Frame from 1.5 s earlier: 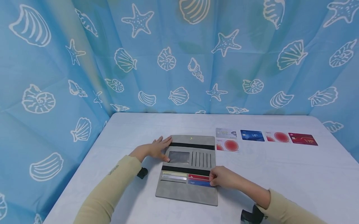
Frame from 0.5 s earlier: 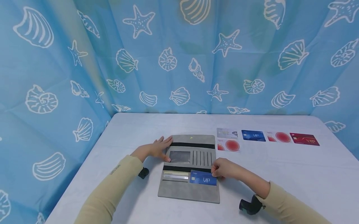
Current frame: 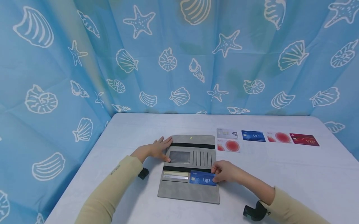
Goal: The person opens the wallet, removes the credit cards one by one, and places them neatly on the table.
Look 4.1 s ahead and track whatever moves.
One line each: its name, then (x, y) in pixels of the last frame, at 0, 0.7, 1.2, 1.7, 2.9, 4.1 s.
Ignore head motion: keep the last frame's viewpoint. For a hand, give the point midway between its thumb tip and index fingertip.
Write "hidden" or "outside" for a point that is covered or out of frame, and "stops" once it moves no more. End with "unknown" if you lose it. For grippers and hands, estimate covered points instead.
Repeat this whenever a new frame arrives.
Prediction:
blue VIP card: (203, 178) (204, 170) (212, 159) (223, 151) (254, 135) (256, 147)
right hand: (213, 174) (213, 161) (222, 152) (232, 144) (265, 128) (265, 140)

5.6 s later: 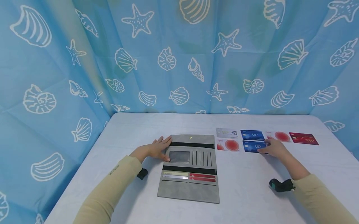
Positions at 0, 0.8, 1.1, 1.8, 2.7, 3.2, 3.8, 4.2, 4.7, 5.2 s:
right hand: (261, 145) (261, 146) (262, 145) (245, 145) (220, 170) (215, 177) stops

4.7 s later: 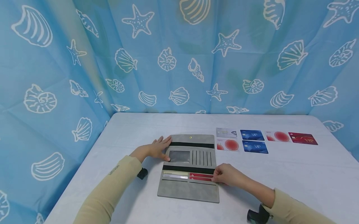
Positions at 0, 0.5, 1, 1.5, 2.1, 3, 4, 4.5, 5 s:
red VIP card: (202, 179) (202, 179) (202, 178) (202, 175) (203, 174) (203, 172) (213, 162) (224, 153) (238, 146)
right hand: (214, 178) (215, 177) (215, 177) (214, 170) (214, 172) (214, 168) (223, 156) (234, 144) (248, 138)

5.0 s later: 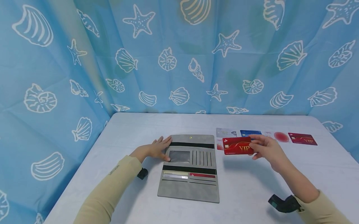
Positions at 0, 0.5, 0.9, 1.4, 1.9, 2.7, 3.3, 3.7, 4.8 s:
red VIP card: (238, 146) (250, 141) (260, 138) (270, 137) (276, 136) (284, 142) (284, 147) stops
right hand: (248, 138) (261, 133) (270, 131) (280, 129) (285, 130) (293, 137) (294, 142) (294, 145) (290, 147)

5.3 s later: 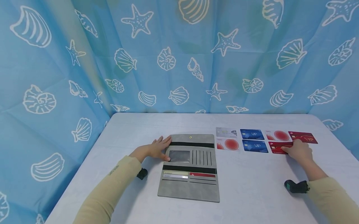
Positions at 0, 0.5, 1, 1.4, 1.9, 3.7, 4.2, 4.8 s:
right hand: (288, 147) (288, 148) (280, 141) (263, 141) (241, 148) (215, 173) stops

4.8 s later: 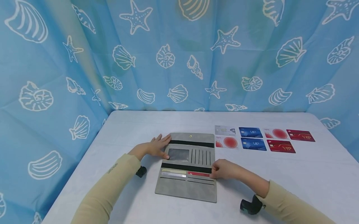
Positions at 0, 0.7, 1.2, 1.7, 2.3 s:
red VIP card: (200, 174) (201, 169) (201, 168) (207, 164) (227, 152)
right hand: (213, 174) (213, 164) (211, 162) (215, 161) (233, 149)

